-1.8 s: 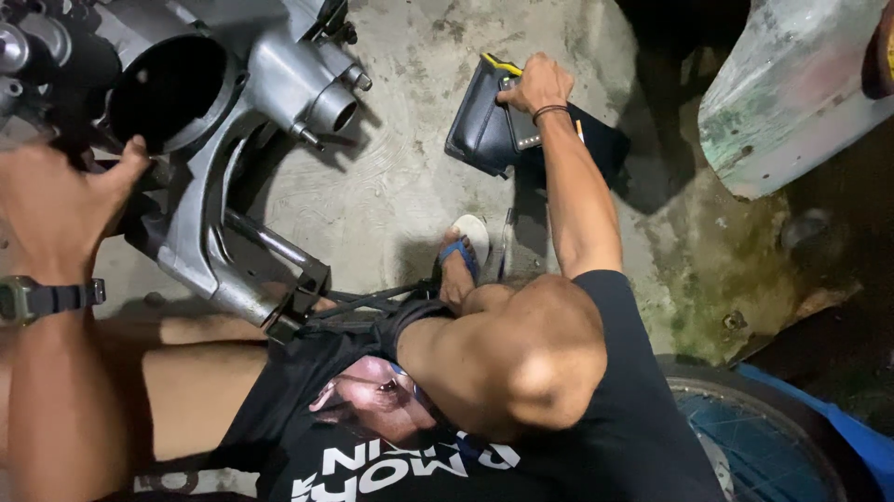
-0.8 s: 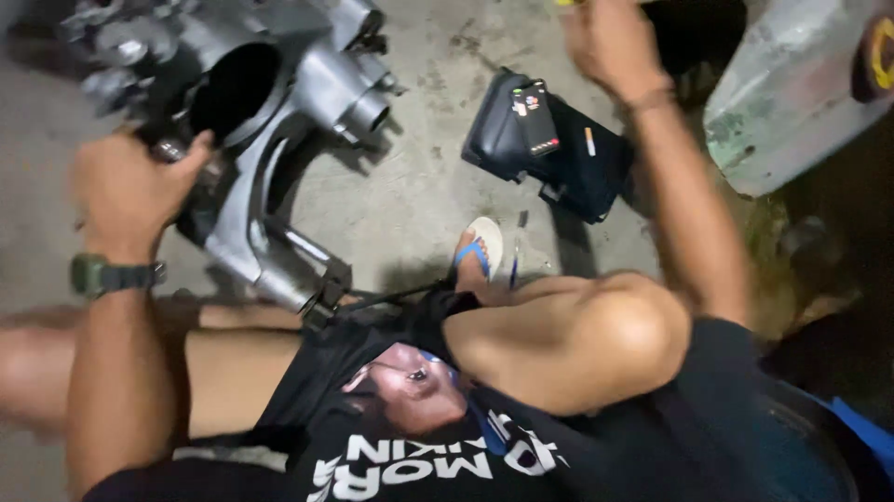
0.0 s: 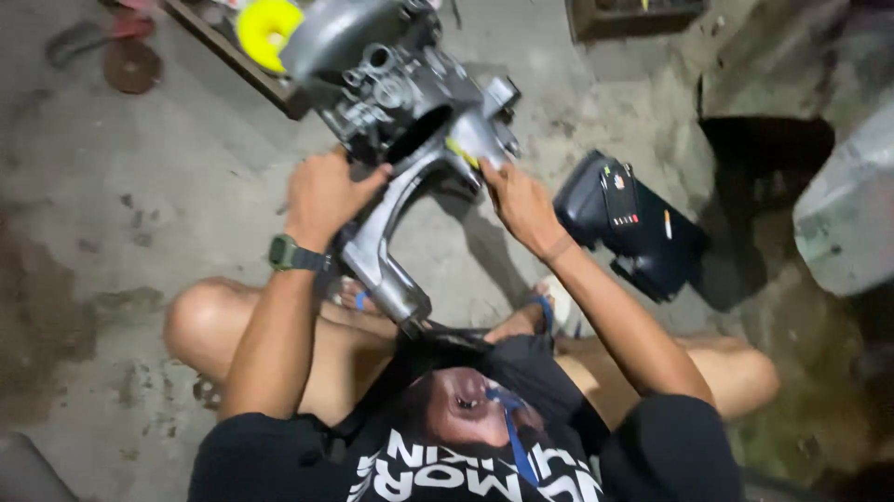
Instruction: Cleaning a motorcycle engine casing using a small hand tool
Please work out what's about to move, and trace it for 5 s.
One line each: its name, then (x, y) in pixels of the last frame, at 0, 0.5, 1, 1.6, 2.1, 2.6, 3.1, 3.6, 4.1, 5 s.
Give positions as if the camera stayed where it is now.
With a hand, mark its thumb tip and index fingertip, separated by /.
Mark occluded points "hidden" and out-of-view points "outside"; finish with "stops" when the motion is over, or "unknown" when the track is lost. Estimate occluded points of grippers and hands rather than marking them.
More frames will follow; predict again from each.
small yellow-handled wire brush: (472, 162) (486, 173) (500, 152) (485, 168) (485, 163) (495, 154) (508, 145) stops
right hand: (491, 183)/(480, 164) (507, 192)/(496, 179) (516, 173)/(504, 158) (508, 186)/(491, 172) (507, 184)/(494, 167) (517, 172)/(500, 153) (531, 168)/(515, 148) (520, 169)/(507, 140) (525, 166)/(513, 148) (524, 165)/(512, 139)

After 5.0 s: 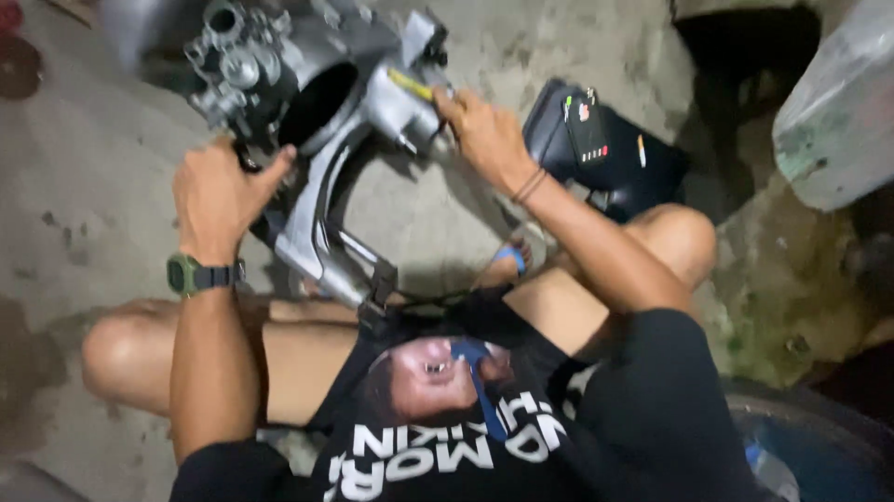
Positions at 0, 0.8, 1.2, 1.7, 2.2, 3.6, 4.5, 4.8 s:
small yellow-handled wire brush: (426, 93) (416, 116) (431, 99) (412, 107) (410, 112) (744, 57) (619, 141) (624, 131)
silver motorcycle engine casing: (314, 102) (310, 104) (312, 105) (292, 101) (292, 96) (309, 99) (308, 116) (306, 116)
left hand: (291, 152)/(234, 167) (288, 153)/(232, 171) (284, 154)/(231, 165) (278, 154)/(230, 176) (284, 154)/(236, 167) (286, 152)/(228, 176) (274, 149)/(232, 182) (275, 151)/(228, 191)
right hand: (455, 116)/(434, 88) (427, 145)/(427, 121) (455, 116)/(443, 95) (442, 132)/(420, 109) (438, 133)/(418, 116) (752, 76)/(755, 62) (590, 153)/(618, 146) (587, 145)/(621, 130)

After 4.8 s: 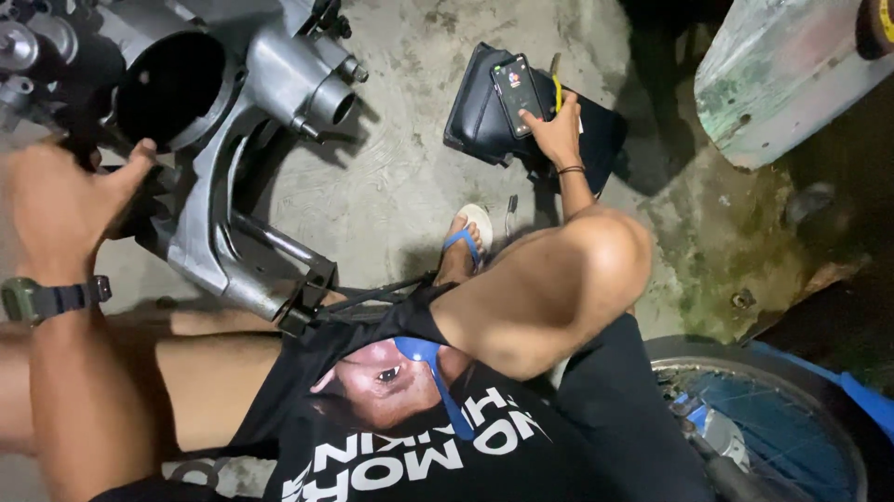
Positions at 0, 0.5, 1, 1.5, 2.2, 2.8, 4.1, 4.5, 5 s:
small yellow-handled wire brush: (559, 95) (517, 51) (505, 52) (505, 49) (504, 47) hidden (314, 66) (316, 74) (310, 65)
silver motorcycle engine casing: (182, 98) (183, 100) (182, 101) (180, 98) (179, 97) (178, 79) (175, 71) (165, 70) (166, 74)
left hand: (148, 142)/(91, 194) (142, 142)/(107, 153) (141, 144)/(103, 161) (142, 143)/(104, 134) (145, 146)/(91, 164) (149, 131)/(80, 174) (152, 145)/(87, 168) (144, 146)/(66, 144) (143, 148)/(62, 144)
right hand: (522, 113)/(557, 94) (493, 86)/(528, 37) (489, 83)/(512, 48) (488, 81)/(515, 49) (493, 87)/(514, 54) (517, 34)/(507, 22) (345, 115)/(323, 65) (350, 113)/(323, 86) (343, 102)/(317, 67)

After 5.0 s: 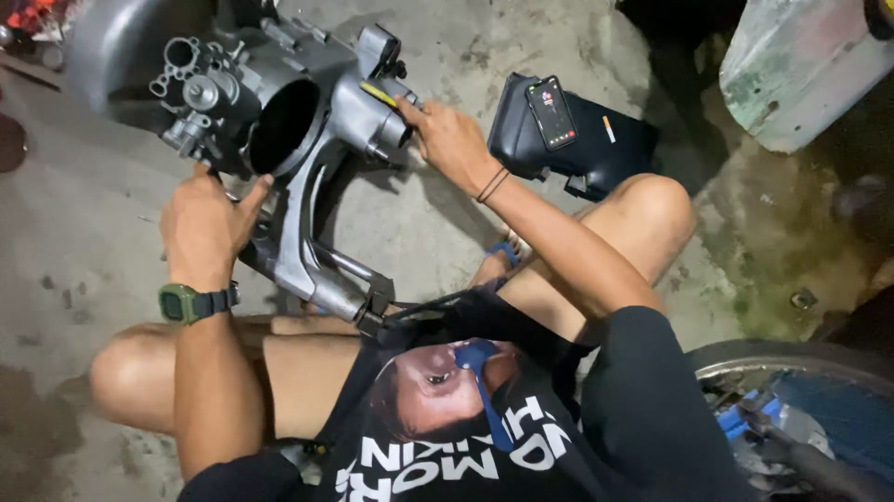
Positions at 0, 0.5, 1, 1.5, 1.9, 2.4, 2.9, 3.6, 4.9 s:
small yellow-handled wire brush: (391, 102) (374, 96) (379, 94) (374, 112) (380, 104) (383, 101) (382, 103) (379, 93) (544, 75)
left hand: (266, 178)/(207, 180) (268, 174)/(210, 179) (266, 177)/(207, 177) (266, 177)/(213, 177) (268, 178)/(212, 195) (267, 179)/(213, 202) (267, 177)/(214, 191) (268, 175)/(211, 197) (278, 181)/(225, 199)
right hand: (417, 129)/(396, 103) (411, 104)/(383, 83) (415, 111)/(387, 86) (417, 133)/(386, 109) (423, 126)/(389, 100) (415, 112)/(394, 98) (412, 126)/(388, 106) (418, 109)/(418, 108) (529, 103)/(565, 66)

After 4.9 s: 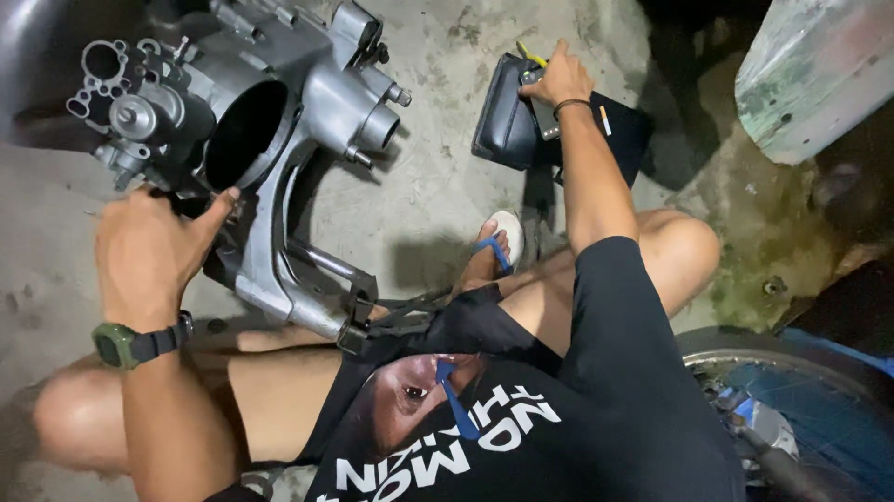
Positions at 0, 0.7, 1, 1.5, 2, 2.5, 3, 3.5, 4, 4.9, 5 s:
small yellow-handled wire brush: (536, 60) (535, 56) (534, 57) (532, 58) (372, 97) (374, 95) (348, 95) (349, 87) (345, 95) (343, 117) (357, 90)
right hand: (519, 91)/(559, 51) (517, 87)/(559, 41) (517, 87)/(560, 37) (518, 87)/(555, 44) (406, 136)/(381, 98) (407, 110)/(380, 88) (389, 115)/(352, 87) (393, 109)/(357, 79) (383, 107)/(357, 86) (386, 129)/(354, 113) (398, 102)/(358, 79)

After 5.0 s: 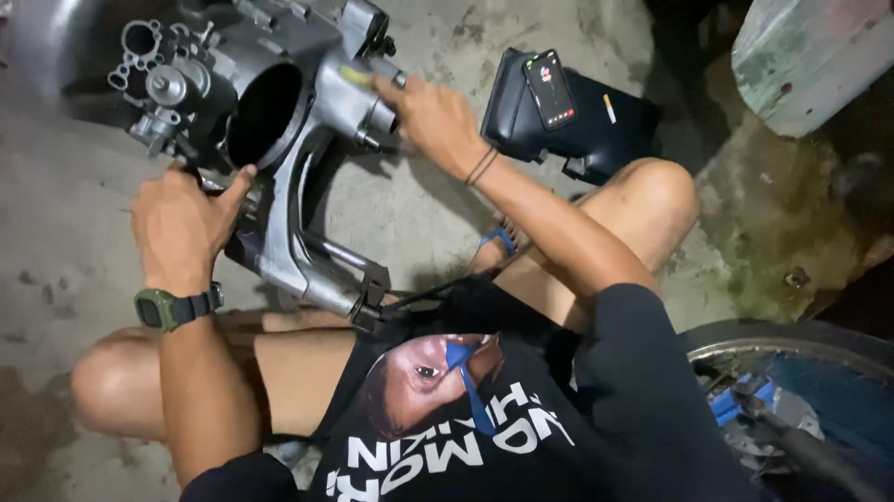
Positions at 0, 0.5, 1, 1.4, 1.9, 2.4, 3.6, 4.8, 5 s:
small yellow-handled wire brush: (369, 79) (355, 83) (354, 91) (355, 103) (352, 114) (350, 115) (339, 101) (351, 56) (358, 67)
right hand: (407, 90)/(370, 69) (397, 96)/(364, 81) (401, 109)/(361, 86) (393, 117)/(365, 99) (391, 130)/(356, 115) (382, 129)/(354, 116) (366, 120)/(348, 106) (309, 72)/(361, 64) (344, 82)/(363, 79)

